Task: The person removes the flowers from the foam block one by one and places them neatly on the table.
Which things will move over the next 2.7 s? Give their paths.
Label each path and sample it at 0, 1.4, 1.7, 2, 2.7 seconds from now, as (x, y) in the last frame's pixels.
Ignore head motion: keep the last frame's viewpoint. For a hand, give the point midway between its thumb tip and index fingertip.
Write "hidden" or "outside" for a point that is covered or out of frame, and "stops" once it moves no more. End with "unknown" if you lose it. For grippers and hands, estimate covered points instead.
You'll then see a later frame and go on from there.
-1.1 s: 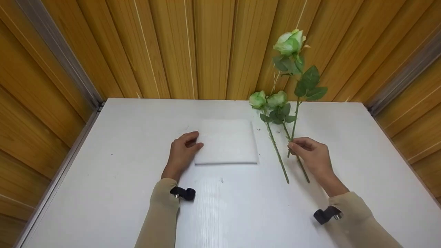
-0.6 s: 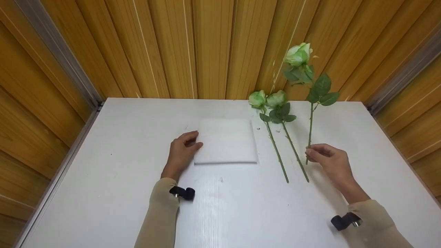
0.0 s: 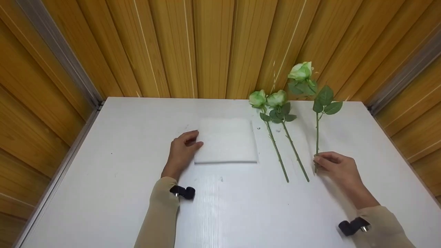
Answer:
pale green rose with leafy stem: (318, 114) (313, 126) (312, 127) stops

